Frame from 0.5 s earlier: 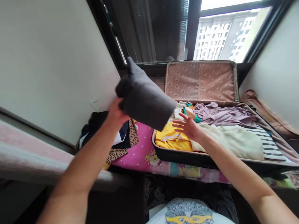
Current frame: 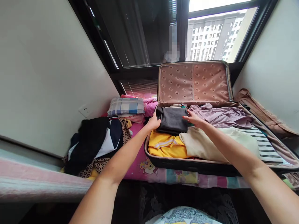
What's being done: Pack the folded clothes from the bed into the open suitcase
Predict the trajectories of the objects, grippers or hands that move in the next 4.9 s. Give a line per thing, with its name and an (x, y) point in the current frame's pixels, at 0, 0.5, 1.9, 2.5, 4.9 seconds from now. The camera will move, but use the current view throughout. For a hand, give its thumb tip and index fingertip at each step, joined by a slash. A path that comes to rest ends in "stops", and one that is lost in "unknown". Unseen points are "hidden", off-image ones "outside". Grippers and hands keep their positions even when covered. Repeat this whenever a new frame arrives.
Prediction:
black trousers: (89, 142) (89, 142) (81, 139) (68, 142) (199, 139)

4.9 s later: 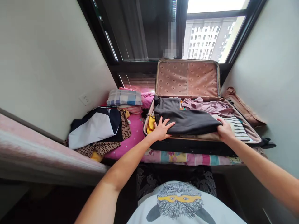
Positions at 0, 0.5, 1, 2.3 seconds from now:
left hand: (167, 134)/(174, 121) (153, 123)/(157, 117) (153, 118)/(160, 112) (173, 132)/(175, 122)
right hand: (212, 124)/(211, 114) (219, 136)/(211, 127) (218, 136)/(211, 127) (194, 127)/(191, 117)

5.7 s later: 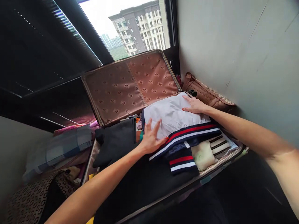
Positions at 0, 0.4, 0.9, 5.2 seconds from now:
white and navy jacket with striped trim: (178, 126) (180, 143) stops
brown patterned garment: (35, 198) (35, 198) (35, 198) (129, 158)
left hand: (166, 135)/(160, 119) (179, 146)/(173, 127) (155, 188)/(159, 168) (93, 163)/(78, 150)
right hand: (183, 110)/(184, 99) (178, 114)/(178, 103) (174, 128)/(172, 116) (123, 145)/(126, 126)

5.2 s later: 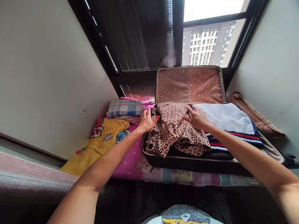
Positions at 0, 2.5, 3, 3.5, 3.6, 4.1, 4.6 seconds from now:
brown patterned garment: (175, 129) (173, 115) (178, 133) (177, 132) (177, 133) (181, 134) (180, 137)
right hand: (182, 117)/(185, 108) (198, 107)/(195, 104) (187, 118)/(189, 111) (192, 125)/(194, 114) (194, 131)/(197, 118) (196, 138)/(191, 126) (188, 116)/(188, 117)

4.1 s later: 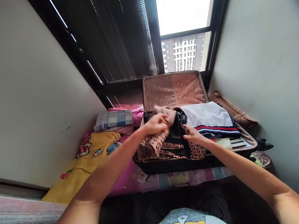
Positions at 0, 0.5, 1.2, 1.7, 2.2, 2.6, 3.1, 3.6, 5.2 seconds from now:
brown patterned garment: (168, 135) (169, 139) (168, 134) (173, 139) (167, 133) (167, 132) (167, 132) (168, 132) (164, 118)
left hand: (165, 132)/(168, 125) (156, 125)/(153, 120) (148, 122)/(148, 123) (159, 123)/(154, 120) (153, 122)/(145, 114) (159, 140)/(157, 121) (154, 157)/(155, 136) (168, 148)/(171, 129) (155, 127)/(156, 124)
right hand: (185, 137)/(180, 127) (175, 118)/(176, 119) (174, 110)/(176, 106) (183, 113)/(185, 108) (169, 91)/(168, 93) (176, 128)/(174, 117) (184, 151)/(177, 139) (170, 111)/(168, 106) (171, 135)/(167, 126)

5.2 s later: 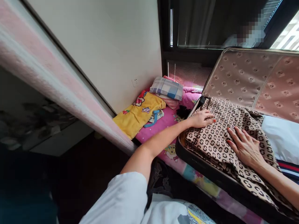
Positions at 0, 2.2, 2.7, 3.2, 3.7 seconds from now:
blue and white plaid cloth: (167, 88) outside outside outside outside
left hand: (214, 121)/(214, 117) (290, 111)/(290, 115) outside (252, 187)/(257, 182) (268, 203)/(273, 193)
right hand: (228, 141)/(227, 127) outside outside outside outside

